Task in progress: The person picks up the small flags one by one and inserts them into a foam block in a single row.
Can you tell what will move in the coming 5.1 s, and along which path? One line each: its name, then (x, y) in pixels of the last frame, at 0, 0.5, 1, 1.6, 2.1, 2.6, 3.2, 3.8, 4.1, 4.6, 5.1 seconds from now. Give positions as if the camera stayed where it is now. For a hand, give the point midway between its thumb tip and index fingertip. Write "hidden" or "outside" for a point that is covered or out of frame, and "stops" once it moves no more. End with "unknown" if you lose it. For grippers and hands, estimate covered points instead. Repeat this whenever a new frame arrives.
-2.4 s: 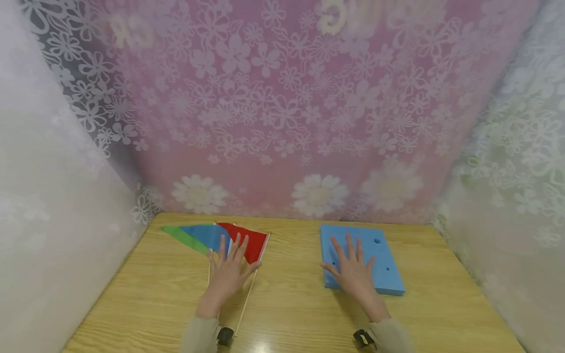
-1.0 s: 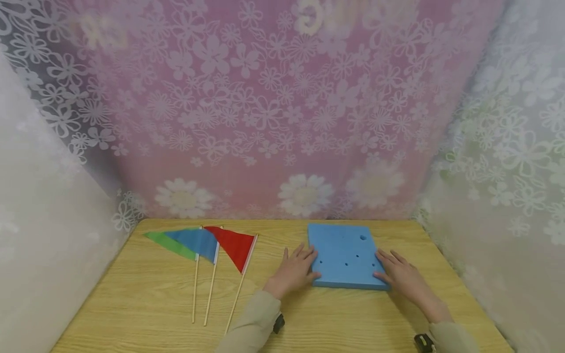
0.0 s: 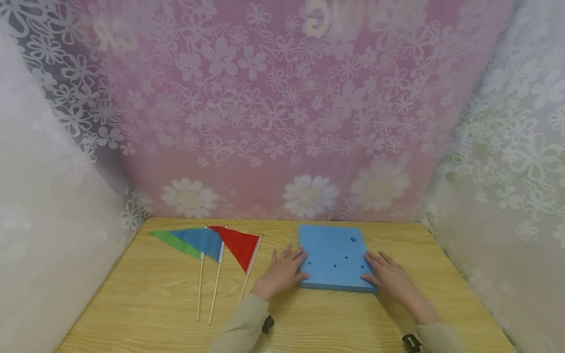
blue foam block: (335, 258) (322, 257) (309, 257) (293, 257) stops
small red flag: (245, 248) (245, 248) (245, 248) (245, 248) (245, 248) (245, 248) (238, 249) (254, 224) (279, 210) (312, 191) (322, 198)
left hand: (314, 263) (301, 263) (286, 264) (270, 265) (267, 265) (250, 275) (246, 288) (253, 258) (273, 245) (310, 227) (324, 231)
right hand: (368, 266) (355, 265) (342, 265) (327, 265) stops

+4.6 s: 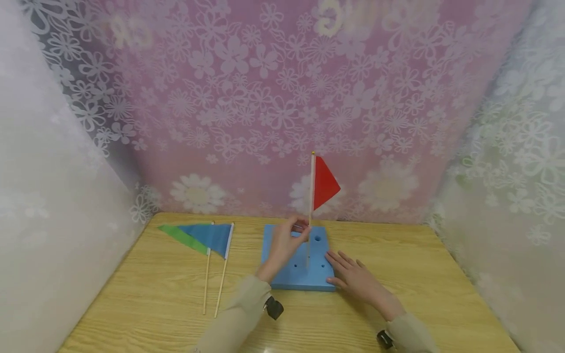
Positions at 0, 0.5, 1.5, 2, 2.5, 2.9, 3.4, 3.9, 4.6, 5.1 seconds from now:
small red flag: (320, 190) (329, 197) (334, 206) stops
left hand: (317, 225) (330, 231) (333, 237) (332, 238) (334, 240) (329, 233) (293, 222) (246, 229) (232, 265) (231, 267)

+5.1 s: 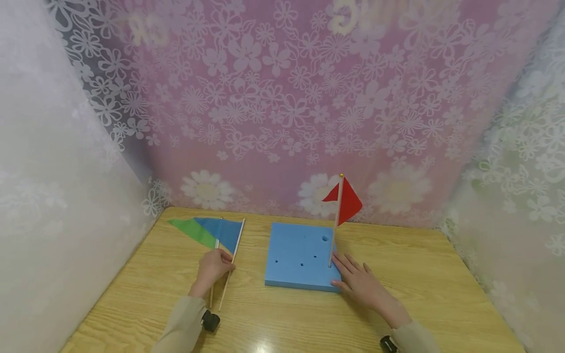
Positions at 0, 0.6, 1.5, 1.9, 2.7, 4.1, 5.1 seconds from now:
small blue flag: (229, 234) (264, 215) (312, 194) (313, 199) (317, 206) stops
left hand: (239, 263) (260, 242) (308, 223) (311, 227) (313, 235) (275, 225) (221, 254)

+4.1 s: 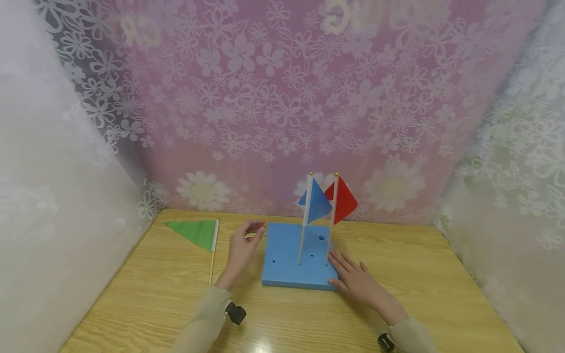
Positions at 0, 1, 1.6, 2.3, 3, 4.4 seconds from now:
small green flag: (203, 234) (203, 234) (209, 233) (262, 194) (279, 185) (285, 200)
left hand: (271, 225) (218, 255) (221, 264) (255, 228) (278, 221) (283, 232)

